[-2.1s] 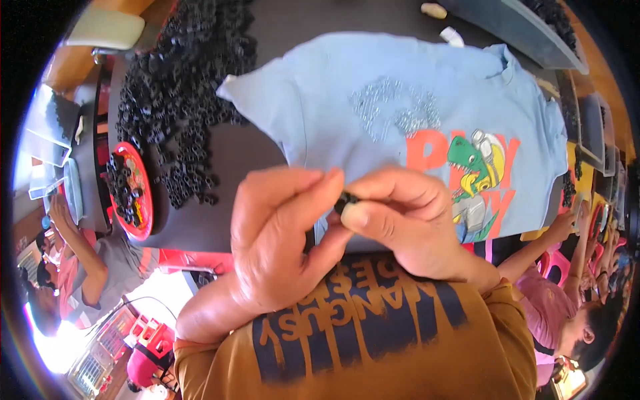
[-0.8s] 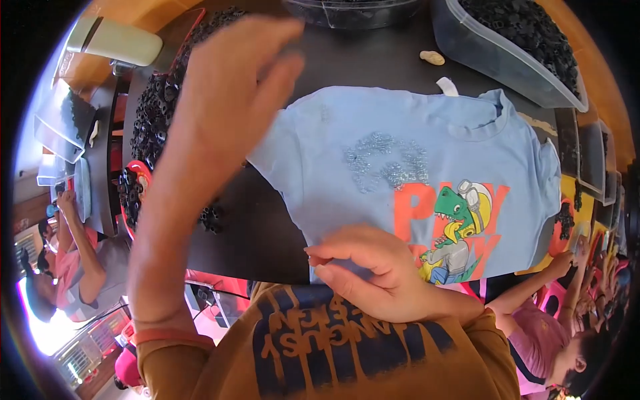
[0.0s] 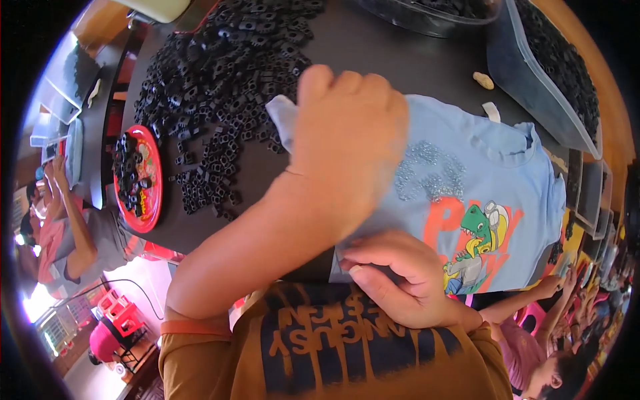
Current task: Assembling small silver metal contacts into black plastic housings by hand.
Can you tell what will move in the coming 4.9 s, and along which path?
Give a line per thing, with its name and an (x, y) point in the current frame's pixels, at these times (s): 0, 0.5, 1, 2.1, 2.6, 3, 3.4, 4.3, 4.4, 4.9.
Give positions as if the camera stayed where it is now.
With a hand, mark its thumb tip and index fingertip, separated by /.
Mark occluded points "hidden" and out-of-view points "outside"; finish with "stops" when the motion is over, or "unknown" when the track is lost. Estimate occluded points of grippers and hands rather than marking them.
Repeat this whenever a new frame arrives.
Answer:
black plastic housing: hidden hidden hidden (337, 258) (404, 251) (419, 243) (408, 249) (381, 261) (378, 259) (367, 266)
small silver spring: hidden hidden hidden (406, 118) (406, 118) (401, 170) (390, 236) (379, 266) (375, 261) (364, 267)
left hand: (387, 134)/(388, 113) (432, 164)/(437, 143) (207, 158)/(204, 147) (314, 253)/(332, 233) (382, 139)/(401, 128) (390, 115)/(393, 108) (360, 230)/(375, 217) (352, 270)/(365, 256) (352, 267)/(367, 256) (336, 276)/(361, 257)
right hand: (355, 271)/(349, 258) (365, 269)/(354, 261) (375, 258)/(367, 249) (357, 278)/(361, 237) (404, 266)/(404, 247) (413, 261)/(420, 235) (395, 268)/(408, 242) (362, 267)/(371, 247) (361, 266)/(367, 246) (358, 269)/(357, 253)

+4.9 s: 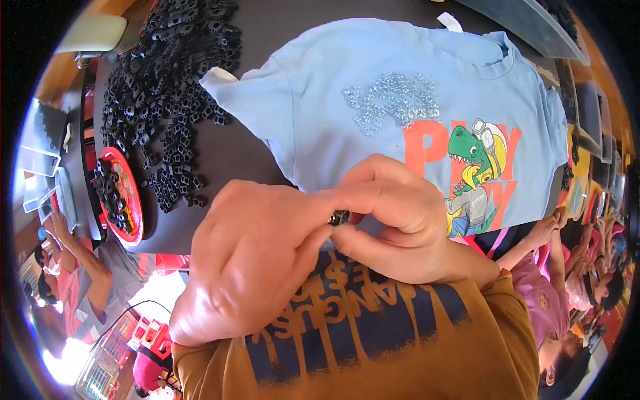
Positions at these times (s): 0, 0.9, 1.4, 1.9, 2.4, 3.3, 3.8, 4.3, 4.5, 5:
black plastic housing: (341, 217) (352, 204) (344, 211) (341, 202) (337, 196) (329, 214) (332, 204) (331, 211) (333, 213) (336, 197)
small silver spring: (335, 219) (357, 202) (349, 210) (345, 201) (336, 196) hidden hidden hidden hidden hidden
small black plastic insert: hidden hidden hidden hidden hidden (309, 214) (313, 204) (313, 215) (318, 215) (325, 192)
left hand: (307, 236)/(324, 207) (295, 173)/(280, 123) (224, 141)/(214, 127) (235, 136)/(229, 125) (233, 145)/(229, 131) (297, 224)/(301, 194) (294, 216)/(303, 199) (287, 224)/(304, 203) (296, 221)/(313, 203) (300, 207)/(310, 180)
right hand: (334, 224)/(322, 203) (337, 223)/(327, 193) (334, 230)/(333, 203) (346, 219)/(330, 192) (339, 220)/(331, 190) (328, 230)/(322, 209) (334, 224)/(326, 199) (330, 230)/(327, 206) (331, 230)/(331, 212) (336, 212)/(334, 198)

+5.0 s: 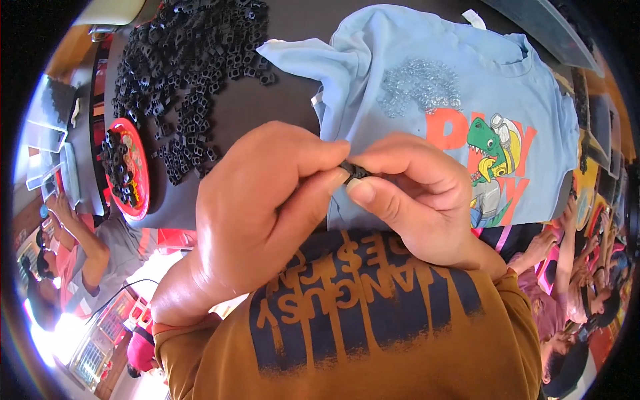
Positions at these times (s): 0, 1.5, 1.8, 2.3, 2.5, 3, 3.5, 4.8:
black plastic housing: hidden hidden hidden (123, 177) (130, 173) (138, 159) (352, 213) (427, 168)
left hand: (319, 181)/(333, 153) outside (376, 38)/outside (120, 181)/(116, 177) (130, 177)/(124, 174) (139, 175)/(139, 168) (329, 197)/(327, 186) (376, 176)/(382, 164)
right hand: (357, 189)/(355, 174) (379, 174)/(355, 147) (382, 175)/(367, 153) (371, 161)/(361, 141) (369, 157)/(360, 139) (364, 167)/(354, 147) (349, 227)/(350, 198) (436, 190)/(436, 148)

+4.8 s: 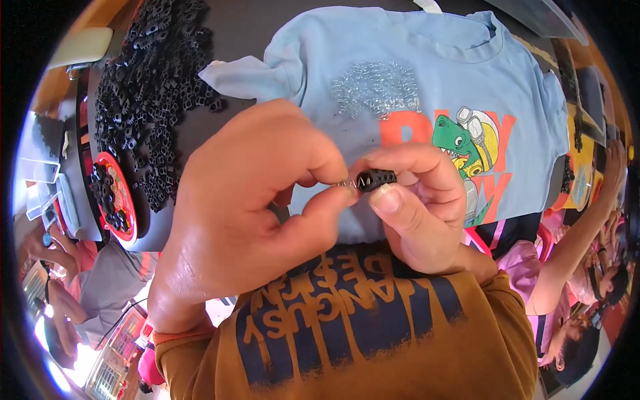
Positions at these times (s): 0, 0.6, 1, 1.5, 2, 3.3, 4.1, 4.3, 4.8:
black plastic housing: (376, 180) (359, 210) (298, 219) (283, 191) (278, 196) (277, 200) (277, 193) (276, 193) (289, 175)
small silver spring: (351, 183) (312, 206) (289, 221) (273, 193) (270, 198) hidden hidden hidden hidden
small black plastic insert: hidden hidden hidden hidden (205, 187) (270, 205) (265, 197) hidden hidden
left hand: (319, 196)/(318, 186) (304, 240)/(313, 216) (192, 198)/(183, 181) (178, 187)/(168, 177) (193, 199)/(194, 182) (263, 212)/(245, 166) (253, 211)/(253, 168) (271, 209)/(253, 157) (278, 183)/(270, 136)
right hand: (386, 203)/(379, 158) (359, 236)/(347, 199) (298, 242)/(276, 209) (282, 218)/(265, 187) (277, 221)/(260, 192) (285, 213)/(261, 195) (283, 210)/(267, 192) (290, 204)/(271, 191) (306, 190)/(276, 168)

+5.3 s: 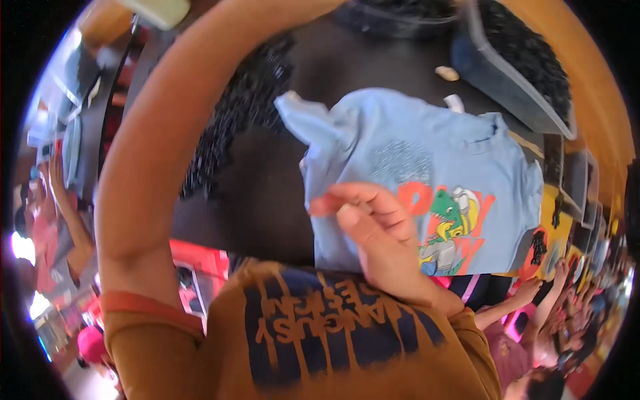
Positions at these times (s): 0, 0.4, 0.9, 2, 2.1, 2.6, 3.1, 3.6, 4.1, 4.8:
black plastic housing: hidden hidden (132, 169) (228, 214) (292, 244) (324, 264) (335, 244) (366, 224) (309, 299) (337, 231)
small silver spring: hidden hidden hidden hidden hidden hidden (366, 164) (363, 175) (342, 185) (310, 201)
left hand: outside (140, 173)/(139, 165) (128, 176)/(127, 169) (217, 219)/(215, 192) (269, 239)/(280, 211) (331, 166)/(341, 151) (355, 171)/(359, 156) (348, 174)/(353, 169) (333, 174)/(341, 166) (302, 211)/(310, 189)
right hand: (347, 217)/(329, 194) (342, 230)/(330, 204) (334, 219)/(329, 202) (309, 244)/(301, 212) (302, 249)/(297, 212) (328, 270)/(325, 246) (331, 259)/(333, 232) (352, 239)/(351, 218) (301, 302)/(299, 292) (321, 245)/(333, 227)

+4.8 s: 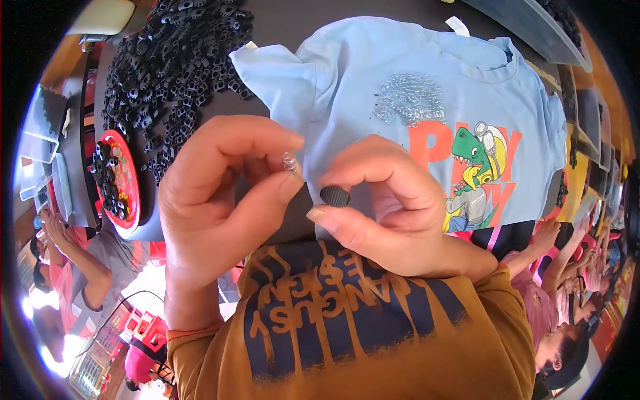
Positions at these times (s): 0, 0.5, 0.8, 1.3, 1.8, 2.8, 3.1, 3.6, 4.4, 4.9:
black plastic housing: (335, 196) (332, 174) (329, 180) (334, 189) (313, 191) (301, 200) (301, 209) (300, 215) (298, 204) hidden
small silver spring: (291, 163) (296, 201) (307, 186) (328, 190) (303, 194) (294, 201) hidden hidden hidden hidden
small black plastic insert: hidden hidden hidden hidden hidden (214, 191) (270, 215) hidden hidden hidden
left hand: (284, 178)/(285, 146) (281, 216)/(277, 200) (295, 200)/(292, 184) (255, 221)/(246, 195) (127, 203)/(123, 191) (202, 203)/(202, 188) (245, 221)/(257, 202) (266, 219)/(278, 199) (303, 213)/(282, 178) outside
right hand: (318, 218)/(328, 191) (343, 179)/(323, 149) (338, 191)/(324, 162) (331, 214)/(325, 186) (304, 217)/(300, 190) (304, 229)/(286, 197) (302, 233)/(287, 202) (302, 233)/(294, 211) (309, 208)/(288, 198) (340, 172)/(305, 171)

